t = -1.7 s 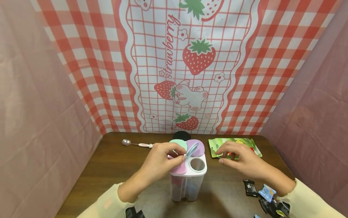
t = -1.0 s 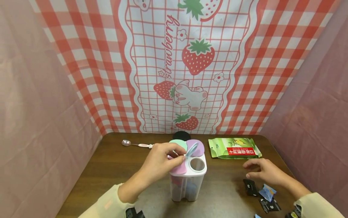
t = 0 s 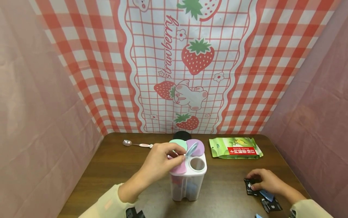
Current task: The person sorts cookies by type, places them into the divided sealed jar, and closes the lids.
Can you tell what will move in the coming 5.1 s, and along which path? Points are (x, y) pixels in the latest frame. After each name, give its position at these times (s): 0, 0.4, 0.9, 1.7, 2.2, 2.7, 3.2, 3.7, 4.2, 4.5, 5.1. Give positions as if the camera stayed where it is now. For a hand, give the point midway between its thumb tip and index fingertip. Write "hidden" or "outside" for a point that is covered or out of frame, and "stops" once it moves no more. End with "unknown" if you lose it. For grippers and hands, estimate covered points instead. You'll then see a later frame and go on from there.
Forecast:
black cookie packet: (251, 187) (250, 186) (251, 182) (231, 154) (207, 152) (198, 159) (195, 165) hidden hidden hidden hidden
right hand: (248, 183) (248, 183) (248, 178) (232, 150) (210, 148) (200, 155) (195, 164) (197, 163) (224, 159) (243, 165) (264, 178)

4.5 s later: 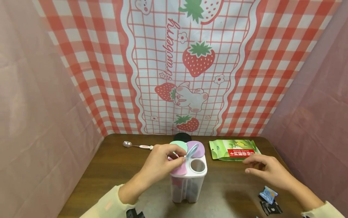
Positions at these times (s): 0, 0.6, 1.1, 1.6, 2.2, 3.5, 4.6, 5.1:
light blue cookie packet: (268, 194) (268, 194) (268, 195) (268, 194) (267, 191) (222, 157) (199, 162) (196, 164)
right hand: (244, 167) (264, 180) (267, 187) (265, 187) (264, 183) (226, 151) (199, 158) (195, 165)

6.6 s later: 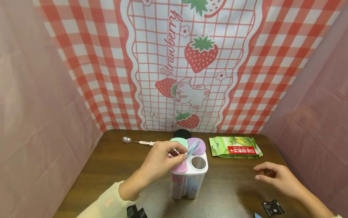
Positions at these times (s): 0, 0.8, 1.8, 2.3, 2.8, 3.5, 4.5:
black cookie packet: (273, 208) (273, 208) (268, 202) (268, 198) (261, 176) (221, 149) (199, 159)
right hand: (254, 173) (268, 190) (267, 195) (268, 196) (261, 171) (225, 148) (201, 158)

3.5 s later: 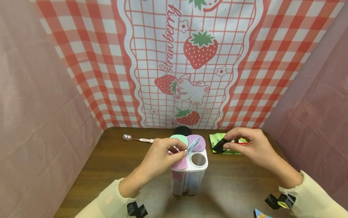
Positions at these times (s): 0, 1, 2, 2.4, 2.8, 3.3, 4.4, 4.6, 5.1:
black cookie packet: (220, 146) (198, 157) hidden hidden hidden hidden hidden hidden hidden
right hand: (225, 145) (200, 155) (206, 159) (229, 164) (246, 181) (265, 199) (264, 213) (265, 213) (263, 207)

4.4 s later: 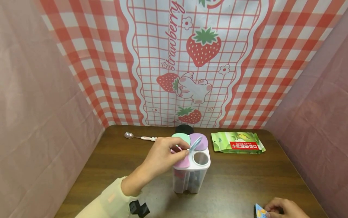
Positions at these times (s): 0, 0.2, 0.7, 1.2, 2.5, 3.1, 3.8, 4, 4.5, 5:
blue and yellow cookie packet: (262, 212) (263, 212) (262, 210) (265, 209) (214, 148) (203, 157) (201, 160) (199, 160) hidden hidden
light blue flip lid of the jar: (196, 144) (196, 143) (196, 144) (196, 144) (196, 144) (196, 144) (196, 144) (195, 145) (197, 144) (197, 151)
right hand: (266, 212) (267, 212) (264, 206) (266, 209) (218, 146) (205, 153) (200, 160) (200, 161) (203, 146) (204, 148)

